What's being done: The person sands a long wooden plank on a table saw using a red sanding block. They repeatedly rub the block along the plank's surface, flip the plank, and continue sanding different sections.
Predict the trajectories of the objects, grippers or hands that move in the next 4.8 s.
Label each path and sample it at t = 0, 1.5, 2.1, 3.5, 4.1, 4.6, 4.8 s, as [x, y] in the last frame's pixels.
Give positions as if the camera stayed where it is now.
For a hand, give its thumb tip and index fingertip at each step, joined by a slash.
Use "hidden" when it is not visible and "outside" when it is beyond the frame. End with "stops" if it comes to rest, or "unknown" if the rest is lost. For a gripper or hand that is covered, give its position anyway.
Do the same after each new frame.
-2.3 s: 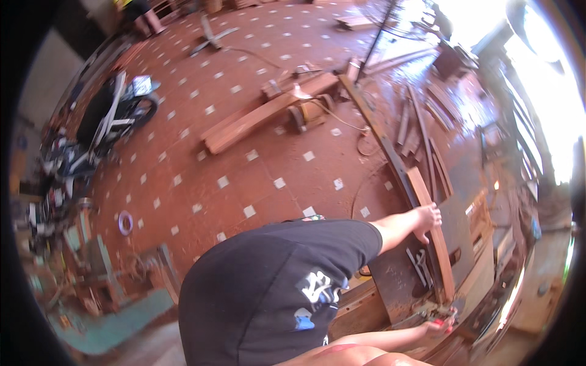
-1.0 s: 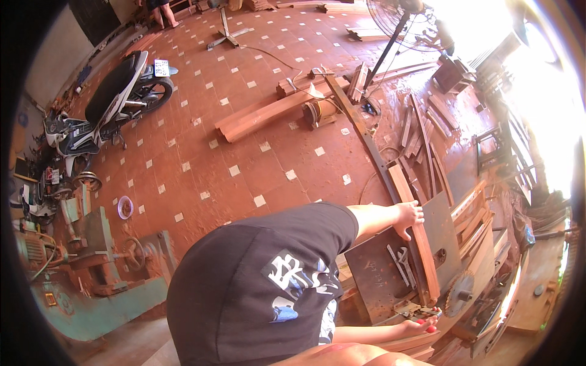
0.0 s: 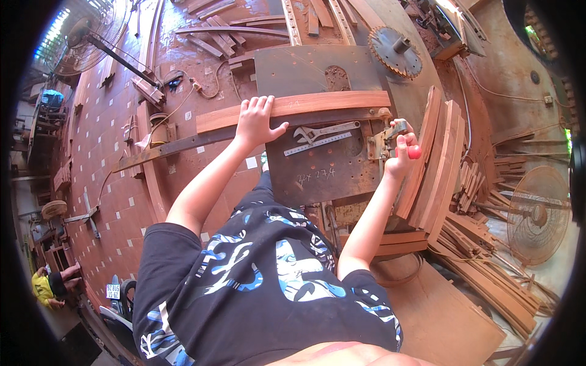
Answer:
long reddish wooden plank: [293, 104] [298, 88] [299, 84] [286, 98] [285, 102] [292, 102] [293, 103]
toggle clamp with red handle: [408, 146] [411, 136] [410, 128] [419, 141] [418, 144] [418, 147] [416, 150]
left hand: [284, 123]/[270, 97] [290, 104]/[275, 78] [290, 101]/[274, 75] [268, 109]/[257, 91] [264, 108]/[253, 97] [236, 113]/[222, 117] [238, 114]/[222, 113]
right hand: [397, 136]/[400, 145] [400, 124]/[401, 131] [398, 118]/[401, 126] [405, 129]/[407, 142] [404, 135]/[405, 147] [404, 138]/[407, 152] [403, 140]/[405, 153]

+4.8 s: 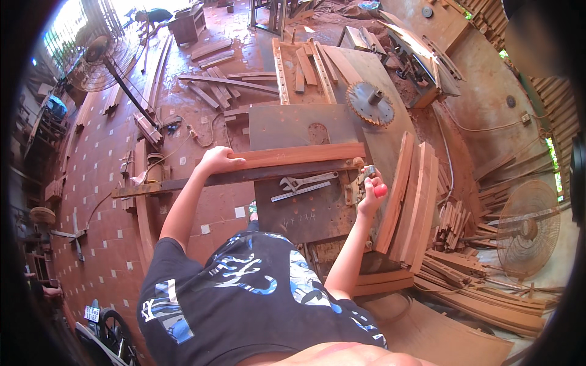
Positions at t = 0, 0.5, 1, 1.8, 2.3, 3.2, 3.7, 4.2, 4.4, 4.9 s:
long reddish wooden plank: [286, 156] [282, 153] [283, 156] [282, 150] [283, 150] [281, 151] [278, 128] [275, 109] [274, 100] [273, 84]
dark metal sliding saw table with long fence: [305, 174] [304, 172] [304, 172] [304, 172] [304, 172] [301, 165] [293, 142] [288, 119] [288, 109] [288, 89]
toggle clamp with red handle: [376, 186] [375, 186] [375, 186] [374, 182] [374, 181] [373, 180] [367, 149] [361, 122] [360, 114] [352, 91]
left hand: [244, 162]/[230, 161] [246, 160]/[233, 153] [248, 159]/[233, 158] [249, 159]/[229, 152] [250, 155]/[233, 149] [263, 162]/[247, 147] [260, 135]/[247, 124] [257, 113]/[244, 104] [257, 105]/[245, 98] [253, 88]/[244, 82]
right hand: [366, 180]/[369, 189] [364, 179]/[366, 188] [364, 179]/[366, 187] [363, 174]/[364, 183] [363, 173]/[364, 182] [362, 173]/[363, 181] [358, 142]/[359, 149] [352, 116]/[354, 116] [351, 108]/[352, 105] [343, 87]/[342, 89]

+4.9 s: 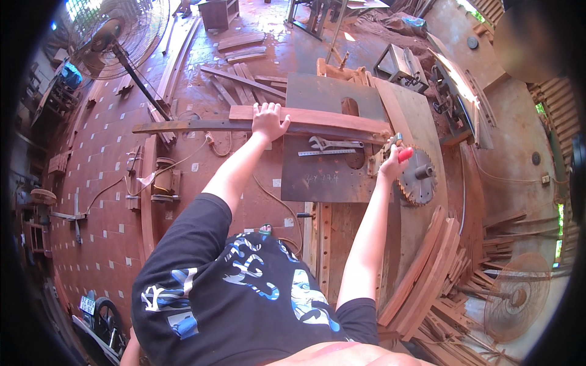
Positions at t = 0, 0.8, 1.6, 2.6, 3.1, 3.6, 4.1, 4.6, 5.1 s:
long reddish wooden plank: [311, 117] [311, 116] [317, 135] [315, 140] [315, 146] [317, 149] stops
dark metal sliding saw table with long fence: [333, 139] [333, 137] [347, 174] [352, 193] [353, 194] [347, 193] [347, 190] stops
toggle clamp with red handle: [402, 152] [403, 149] [407, 165] [413, 178] [419, 186] [416, 192] stops
left hand: [287, 117]/[277, 107] [291, 116]/[279, 105] [280, 134]/[268, 122] [278, 144]/[267, 126] [282, 149]/[272, 131] [282, 153]/[273, 134] stops
right hand: [393, 144]/[392, 146] [397, 141]/[396, 146] [398, 160]/[398, 156] [405, 182]/[405, 177] [412, 190]/[412, 184] stops

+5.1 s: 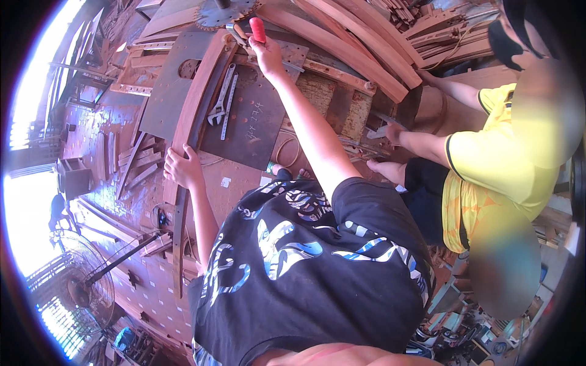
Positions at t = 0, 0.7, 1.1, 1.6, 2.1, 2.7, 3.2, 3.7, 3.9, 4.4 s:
long reddish wooden plank: [190, 112] [185, 118] [184, 117] [183, 112] [176, 110] [175, 110] [173, 115] [174, 114] [173, 113] [176, 109]
dark metal sliding saw table with long fence: [220, 99] [208, 102] [207, 104] [205, 102] [205, 97] [200, 99] [195, 99] [198, 103] [196, 102] [203, 99]
toggle clamp with red handle: [254, 31] [260, 20] [255, 18] [248, 21] [231, 25] [229, 30] [231, 30] [236, 27] [232, 26] [232, 22]
left hand: [185, 145]/[171, 149] [202, 136]/[169, 145] [201, 140]/[167, 146] [195, 139]/[163, 146] [189, 138]/[157, 144] [185, 134]/[157, 141] [186, 128]/[158, 136] [187, 126]/[160, 134] [187, 124]/[159, 132] [191, 122]/[161, 129]
right hand: [249, 38]/[246, 36] [246, 24]/[236, 15] [240, 26]/[231, 18] [233, 29]/[226, 19] [218, 32]/[214, 25] [215, 40]/[209, 31] [221, 39]/[214, 31] [225, 33]/[218, 28] stops

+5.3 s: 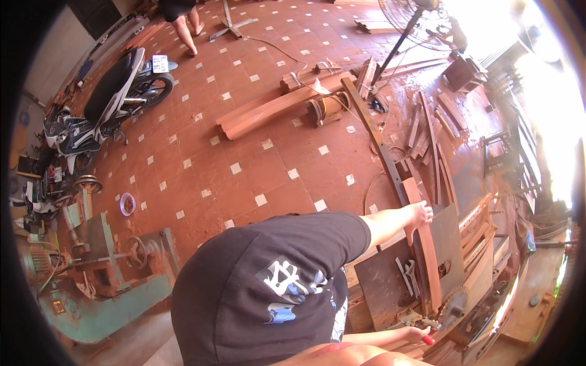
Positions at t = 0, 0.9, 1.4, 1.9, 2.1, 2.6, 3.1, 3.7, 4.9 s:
long reddish wooden plank: [427, 242] [412, 253] [412, 251] [426, 240] [434, 236] [451, 221] [461, 214] stops
dark metal sliding saw table with long fence: [410, 270] [394, 280] [395, 274] [411, 264] [420, 259] [438, 245] [449, 236] [459, 235] [453, 241]
toggle clamp with red handle: [427, 337] [408, 350] [408, 348] [424, 336] [432, 329] [455, 310] [464, 301] [467, 295] [467, 292]
left hand: [407, 244]/[427, 219] [389, 255]/[412, 229] [392, 251]/[411, 228] [407, 242]/[423, 220] [415, 237]/[430, 216] [435, 222]/[451, 204] [446, 214]/[459, 198] [447, 210]/[460, 194] [444, 210]/[455, 187]
right hand: [430, 319]/[438, 318] [418, 328]/[427, 327] [415, 338]/[423, 338] [430, 325]/[437, 324] [437, 319]/[444, 317] [456, 301]/[462, 299] [466, 291]/[471, 291] [468, 286]/[475, 285] [467, 283]/[475, 282]

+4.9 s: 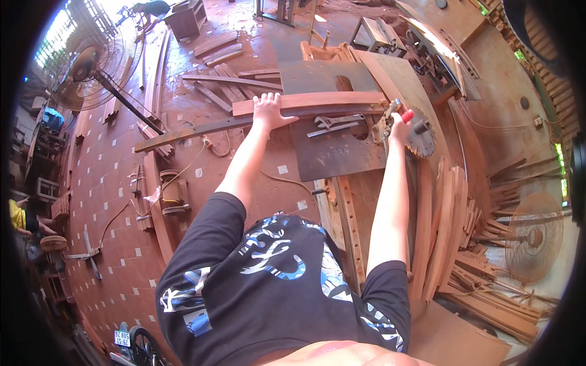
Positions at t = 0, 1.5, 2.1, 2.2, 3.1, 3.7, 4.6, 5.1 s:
long reddish wooden plank: [309, 100] [326, 184] [328, 192] [328, 193] [325, 185] [315, 132] [307, 93] [306, 92]
dark metal sliding saw table with long fence: [335, 119] [351, 206] [353, 213] [353, 212] [349, 195] [339, 144] [330, 106] [331, 104]
toggle clamp with red handle: [404, 114] [429, 210] [430, 219] [430, 220] [429, 217] [418, 155] [405, 114] [403, 110]
left hand: [296, 120]/[276, 97] [311, 207]/[287, 177] [313, 215]/[289, 185] [313, 216]/[289, 186] [312, 209]/[289, 179] [302, 155]/[279, 126] [295, 114]/[275, 88] [296, 110]/[276, 86]
right hand: [393, 112]/[396, 101] [419, 205]/[426, 192] [421, 213]/[427, 201] [420, 214]/[427, 202] [420, 209]/[426, 197] [408, 152]/[413, 139] [396, 112]/[401, 101] [394, 109]/[397, 98]

